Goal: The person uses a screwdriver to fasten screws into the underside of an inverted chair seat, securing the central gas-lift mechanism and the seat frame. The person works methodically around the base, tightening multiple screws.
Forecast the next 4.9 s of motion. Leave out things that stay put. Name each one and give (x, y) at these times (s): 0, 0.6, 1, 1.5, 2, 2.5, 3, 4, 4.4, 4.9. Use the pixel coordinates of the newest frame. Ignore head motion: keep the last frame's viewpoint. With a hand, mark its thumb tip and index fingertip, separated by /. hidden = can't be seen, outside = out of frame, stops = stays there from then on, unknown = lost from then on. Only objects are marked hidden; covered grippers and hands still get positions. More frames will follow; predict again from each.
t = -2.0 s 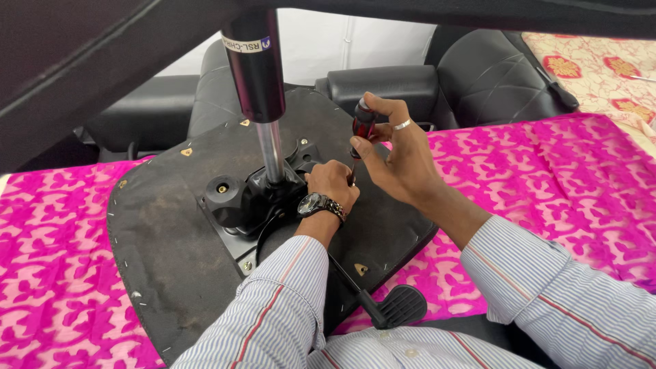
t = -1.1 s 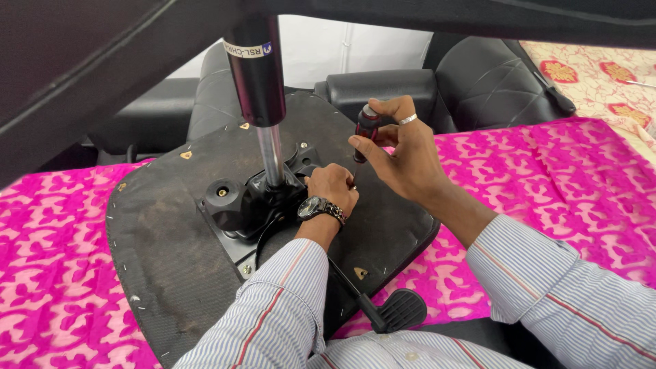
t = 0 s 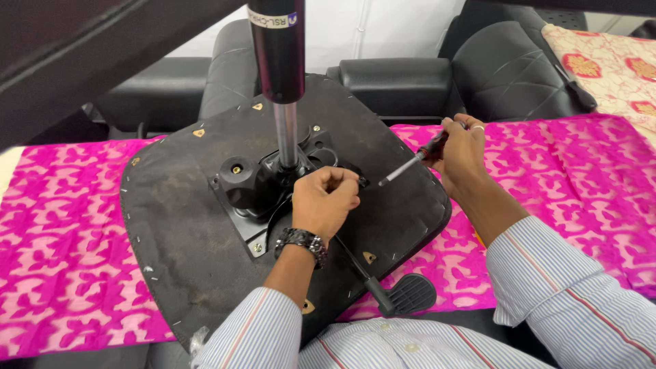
red and black screwdriver: (420, 156) (385, 177) (360, 182) (253, 223) (245, 224) (230, 229) (224, 227) (220, 233) (199, 244) (187, 250)
left hand: (351, 181)/(357, 179) (232, 240)/(236, 242) (234, 239)/(238, 238) (232, 239)/(236, 240) (231, 240)/(237, 239) (231, 241)/(239, 239) (229, 241)/(235, 237) (239, 240)/(237, 250) (238, 240)/(235, 249) (235, 237)/(235, 245)
right hand: (448, 123)/(456, 119) (393, 150)/(401, 151) (377, 161)/(399, 140) (246, 222)/(259, 170) (239, 218)/(249, 168) (217, 237)/(217, 183) (222, 235)/(208, 193) (217, 238)/(207, 201) (190, 250)/(179, 217) (171, 256)/(160, 225)

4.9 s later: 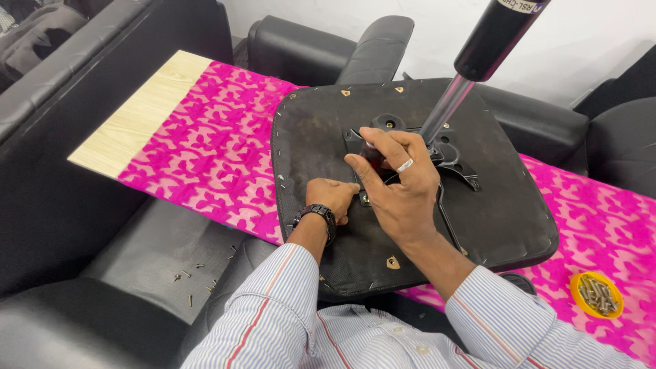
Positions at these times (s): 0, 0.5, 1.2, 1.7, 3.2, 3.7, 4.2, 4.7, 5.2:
red and black screwdriver: (369, 158) (384, 157) (389, 154) (389, 151) (403, 162) (489, 161) (498, 132) (507, 180) (490, 187)
left hand: (359, 184)/(352, 192) (358, 185)/(354, 190) (357, 184)/(355, 189) (359, 184)/(349, 191) (358, 183)/(352, 189) (356, 183)/(352, 188) (357, 181)/(355, 180) (355, 167)/(349, 178) (356, 172)/(348, 177)
right hand: (351, 160)/(364, 129) (366, 157)/(382, 126) (376, 156)/(393, 120) (381, 157)/(393, 116) (419, 138)/(428, 106) (477, 117)/(493, 112) (466, 92)/(486, 91) (475, 194)/(509, 180) (463, 188)/(489, 172)

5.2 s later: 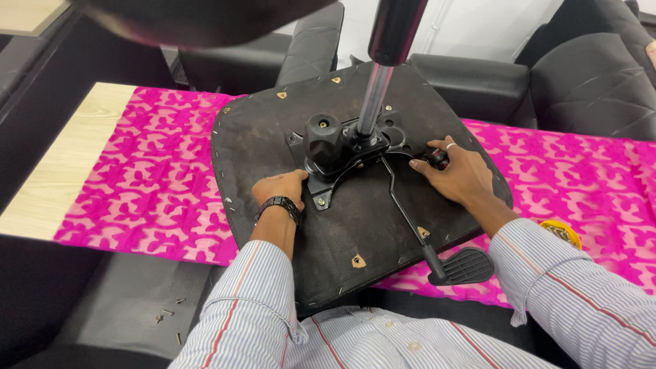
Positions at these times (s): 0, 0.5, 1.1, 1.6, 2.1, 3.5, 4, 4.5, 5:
red and black screwdriver: (438, 159) (436, 155) (439, 155) (448, 151) (420, 183) (322, 155) (323, 151) stops
left hand: (304, 171)/(299, 177) (303, 173)/(302, 174) (304, 175)/(301, 171) (301, 175)/(299, 172) (320, 208)/(307, 193) (322, 206)/(319, 197) stops
right hand: (413, 165)/(435, 144) (410, 161)/(433, 144) (410, 161)/(439, 148) (422, 158)/(441, 147) (389, 149)/(387, 129) (318, 164)/(317, 115) (315, 161)/(319, 121) (301, 166)/(309, 133) (306, 160)/(314, 130)

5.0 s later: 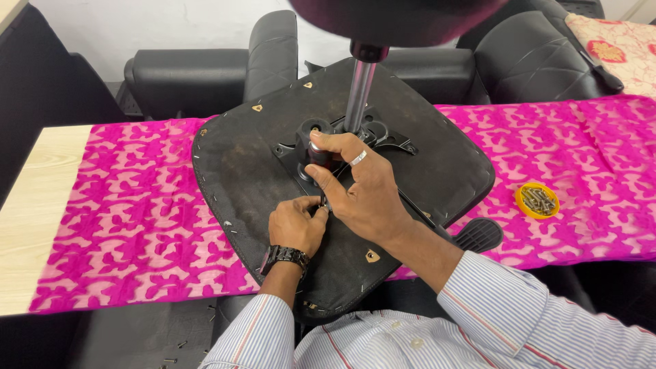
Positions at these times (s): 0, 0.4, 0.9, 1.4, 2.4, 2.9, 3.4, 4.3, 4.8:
left hand: (325, 209)/(320, 201) (324, 209)/(319, 199) (322, 211)/(318, 203) (322, 211)/(316, 201) (315, 214)/(316, 202) (314, 215)/(316, 203) (313, 215)/(314, 203) (311, 217)/(311, 204) (301, 223)/(296, 211)
right hand: (308, 170)/(314, 139) (321, 161)/(330, 130) (309, 160)/(319, 128) (313, 153)/(327, 116) (315, 153)/(324, 115) (309, 160)/(321, 124) (323, 151)/(333, 116) (314, 158)/(336, 128) (315, 149)/(331, 116)

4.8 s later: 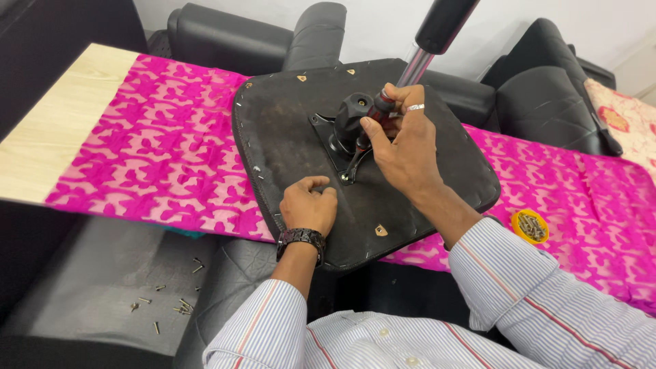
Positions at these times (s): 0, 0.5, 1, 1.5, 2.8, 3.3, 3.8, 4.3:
red and black screwdriver: (369, 131) (366, 134) (449, 179) (441, 171) (470, 115) (472, 128) (464, 131) (464, 129)
small silver screw: hidden hidden hidden (405, 196) (440, 118) (447, 135) stops
left hand: (328, 191)/(323, 180) (331, 213)/(331, 199) (361, 197)/(366, 184) (410, 164)/(425, 155) (424, 122)/(428, 119) (453, 153)/(455, 147) (445, 163)/(452, 163) (450, 165)/(449, 164)
right hand: (365, 119)/(389, 92) (369, 122)/(393, 99) (425, 146)/(415, 140) (410, 183)/(414, 163) (449, 122)/(447, 115) (452, 137)/(453, 129) (447, 139)/(446, 131) (444, 137)/(447, 135)

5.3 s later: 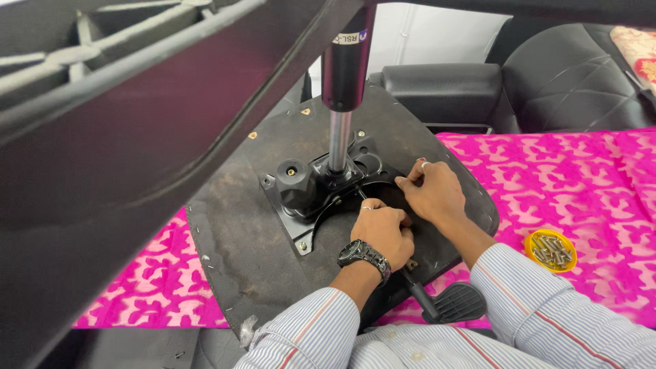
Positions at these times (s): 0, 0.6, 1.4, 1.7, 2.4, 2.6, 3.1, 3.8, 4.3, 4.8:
red and black screwdriver: (420, 174) (417, 168) (454, 201) (472, 175) (451, 138) (442, 137) (433, 136) (423, 132) (424, 133) (424, 137)
left hand: (405, 231)/(408, 227) (404, 232)/(408, 227) (403, 234)/(398, 230) (426, 220)/(414, 178) stops
right hand: (400, 182)/(413, 185) (395, 179)/(405, 176) (439, 174)/(434, 154) (475, 153)/(499, 127) (451, 123)/(491, 92) (439, 123)/(478, 91) (428, 128)/(458, 93) (415, 123)/(432, 89) (413, 120)/(434, 91) (417, 124)/(436, 98)

